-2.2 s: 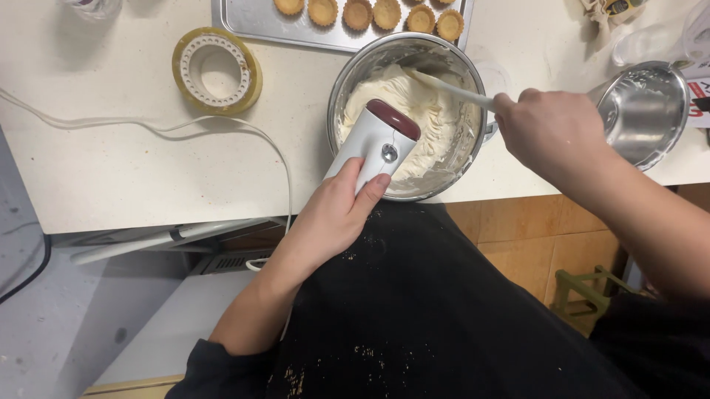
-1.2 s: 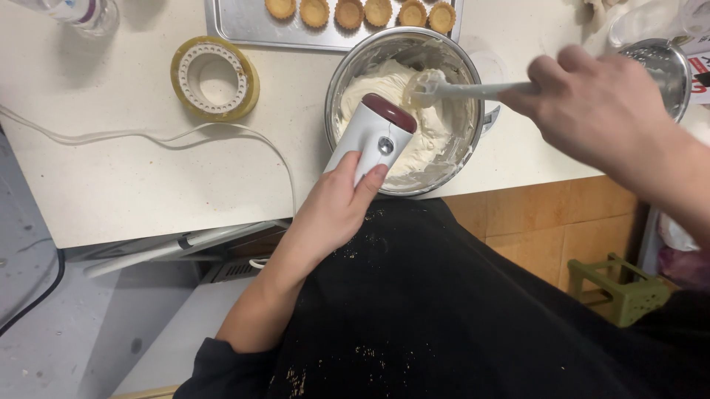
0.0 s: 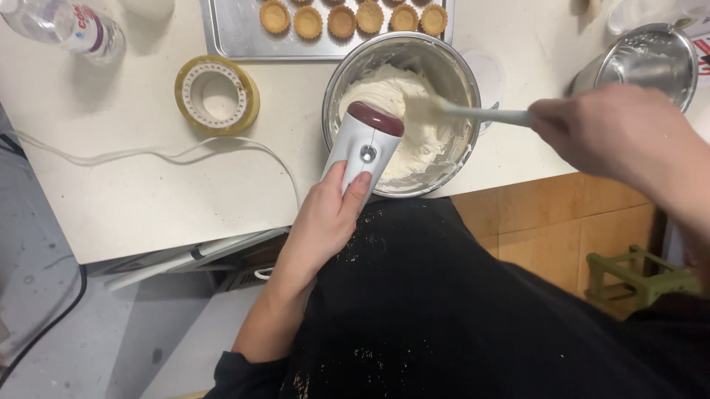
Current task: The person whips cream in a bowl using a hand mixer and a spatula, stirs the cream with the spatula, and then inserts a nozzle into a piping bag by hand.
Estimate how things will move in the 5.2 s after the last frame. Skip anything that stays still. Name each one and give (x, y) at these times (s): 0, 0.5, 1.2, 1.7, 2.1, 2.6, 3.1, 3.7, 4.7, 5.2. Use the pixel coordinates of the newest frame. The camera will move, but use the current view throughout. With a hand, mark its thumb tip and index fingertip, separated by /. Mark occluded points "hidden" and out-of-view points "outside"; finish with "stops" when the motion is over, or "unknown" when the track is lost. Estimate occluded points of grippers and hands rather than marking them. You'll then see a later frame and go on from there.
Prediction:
white and maroon hand mixer: (363, 150) (359, 142) (373, 161) (376, 156) (375, 153) (372, 153) (373, 152) (367, 150) (364, 150) (362, 143)
pale blue spatula: (483, 114) (473, 148) (468, 149) (474, 151) (473, 179) (530, 203) (504, 183) (482, 185) (484, 191) (528, 186)
left hand: (367, 171)/(358, 185) (365, 164)/(358, 177) (374, 176)/(368, 191) (376, 174)/(373, 184) (375, 173)/(372, 183) (369, 174)/(365, 185) (372, 174)/(366, 186) (364, 170)/(362, 181) (359, 171)/(358, 180) (355, 164)/(355, 172)
right hand: (538, 130)/(543, 121) (528, 193)/(525, 175) (509, 189)/(505, 174) (525, 209)/(522, 184) (529, 227)/(516, 206) (614, 276)/(586, 239) (567, 225)/(544, 209) (539, 225)/(528, 221) (536, 219)/(524, 230) (581, 249)/(578, 225)

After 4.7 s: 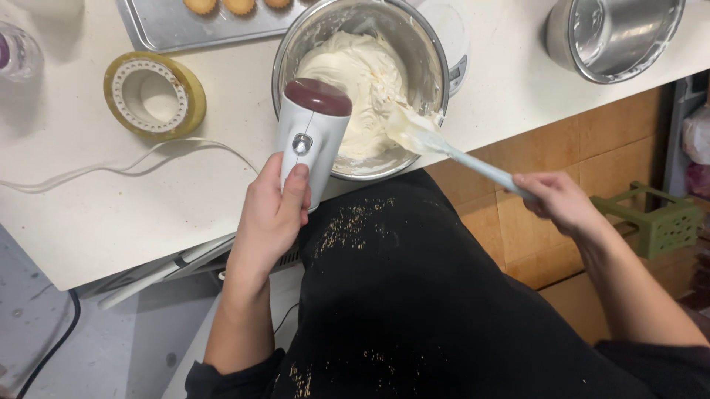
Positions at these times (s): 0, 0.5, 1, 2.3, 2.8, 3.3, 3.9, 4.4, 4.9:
white and maroon hand mixer: (307, 137) (305, 130) (302, 126) (298, 121) (298, 114) (296, 129) (359, 121) (372, 88) (408, 105)
pale blue spatula: (460, 156) (504, 145) (491, 151) (441, 162) (428, 133) (442, 122) (475, 90) (486, 74) (541, 41)
left hand: (303, 163)/(309, 171) (298, 155)/(306, 162) (294, 152)/(302, 161) (294, 142)/(302, 155) (296, 132)/(303, 150) (292, 149)/(304, 166) (357, 131)/(365, 152) (371, 99)/(379, 122) (399, 124)/(392, 147)
right hand: (517, 179)/(507, 193) (564, 208)/(560, 181) (544, 197)/(540, 179) (490, 176)/(488, 162) (473, 183)/(472, 161) (478, 179)/(478, 154) (489, 160)/(496, 136) (502, 144)/(504, 120) (550, 113)/(548, 107)

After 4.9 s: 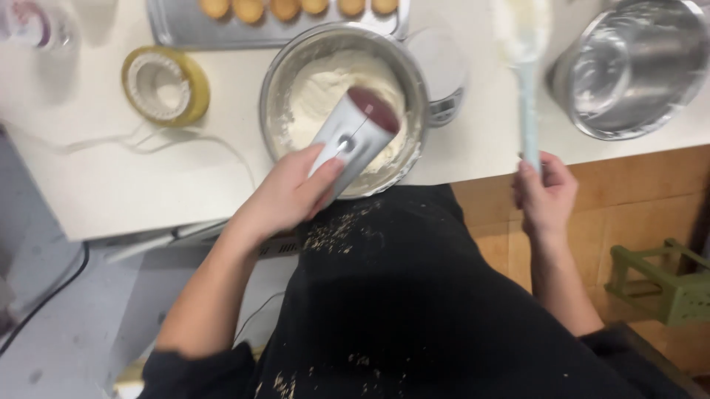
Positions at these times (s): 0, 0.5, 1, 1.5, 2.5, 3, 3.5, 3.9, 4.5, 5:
white and maroon hand mixer: (349, 142) (301, 171) (369, 160) (421, 159) (368, 173) (345, 169) (352, 119) (352, 147) (374, 168) (356, 161)
pale blue spatula: (527, 89) (613, 112) (602, 124) stops
left hand: (334, 160)/(332, 178) (284, 177)/(305, 184) (383, 204)/(403, 157) (260, 155)/(277, 147) (261, 150)/(285, 142) (262, 146)/(288, 140) (260, 147)/(288, 140) (260, 147)/(288, 141) (260, 146)/(287, 139) (265, 147)/(292, 144)
right hand: (523, 163)/(525, 156) (638, 157)/(674, 150) (405, 207)/(402, 166) (447, 180)/(452, 158) (396, 204)/(394, 178) (378, 205)/(376, 180) (374, 155)/(384, 137) (379, 175)/(390, 155) (394, 196)/(402, 170) (377, 186)/(385, 165)

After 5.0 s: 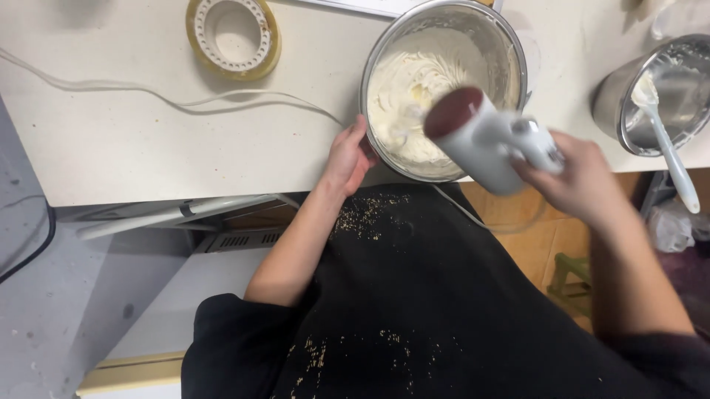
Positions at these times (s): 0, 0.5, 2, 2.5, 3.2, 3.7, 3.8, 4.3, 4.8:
white and maroon hand mixer: (488, 140) (521, 152) (487, 151) (524, 96) (529, 92) (526, 149) (559, 115) (492, 132) (439, 51)
steel mixing bowl of whipped cream: (444, 91) (440, 94) (439, 82) (434, 86) (439, 82) (438, 84) (438, 83) (433, 71) (429, 73)
left hand: (360, 116)/(378, 118) (357, 116)/(380, 115) (352, 108)/(374, 111) (349, 109)/(371, 111) (351, 110)/(372, 113) (351, 111)/(368, 112) (352, 109)/(370, 110) (346, 100)/(363, 101) (347, 104)/(362, 105)
right hand: (515, 165)/(521, 146) (556, 175)/(551, 144) (523, 194)/(522, 174) (533, 134)/(543, 126) (543, 128)/(554, 113) (561, 174)/(564, 145) (582, 144)/(592, 108) (525, 160)/(527, 142) (479, 70)/(481, 48)

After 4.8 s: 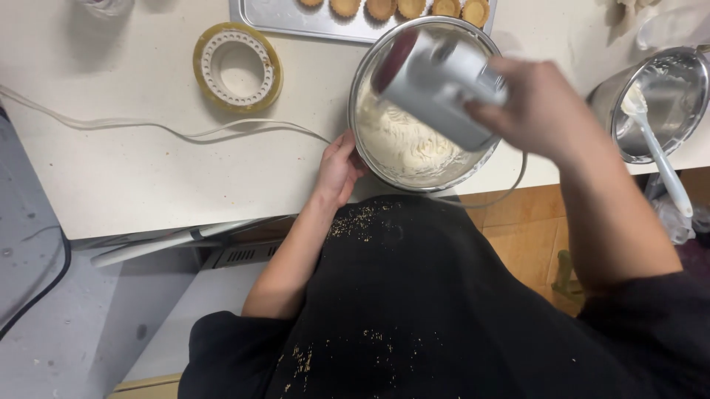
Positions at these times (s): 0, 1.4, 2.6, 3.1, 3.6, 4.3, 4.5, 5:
white and maroon hand mixer: (437, 89) (494, 165) (468, 173) (462, 159) (440, 151) (462, 176) (444, 191) (438, 202)
steel mixing bowl of whipped cream: (428, 104) (424, 125) (405, 132) (393, 138) (387, 135) stops
left hand: (351, 132)/(365, 131) (341, 144)/(356, 140) (322, 150)/(339, 139) (314, 156)/(331, 144) (268, 166)/(276, 166) (271, 167)/(274, 167) (276, 162)/(276, 164) (280, 163)/(279, 166)
right hand: (475, 106)/(476, 85) (529, 192)/(533, 178) (499, 198)/(499, 176) (492, 178)/(490, 157) (467, 183)/(466, 155) (482, 204)/(482, 180) (472, 220)/(474, 207) (463, 234)/(467, 221)

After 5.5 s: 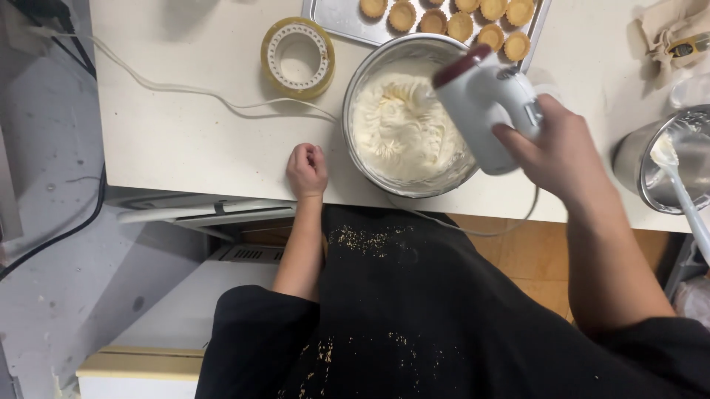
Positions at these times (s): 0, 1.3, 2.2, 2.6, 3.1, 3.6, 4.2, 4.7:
white and maroon hand mixer: (486, 109) (471, 180) (494, 172) (506, 183) (501, 189) (447, 186) (440, 120) (495, 183)
steel mixing bowl of whipped cream: (417, 115) (435, 121) (436, 117) (433, 118) (433, 122) (432, 121) (431, 124) (434, 130)
left hand: (316, 146)/(314, 151) (355, 144)/(372, 140) (353, 140)/(372, 141) stops
right hand: (499, 130)/(517, 112) (495, 205)/(501, 188) (511, 193)/(521, 180) (524, 205)/(535, 194) (521, 212)/(536, 202) (469, 230)/(471, 209) (470, 147)/(477, 130) (514, 213)/(521, 200)

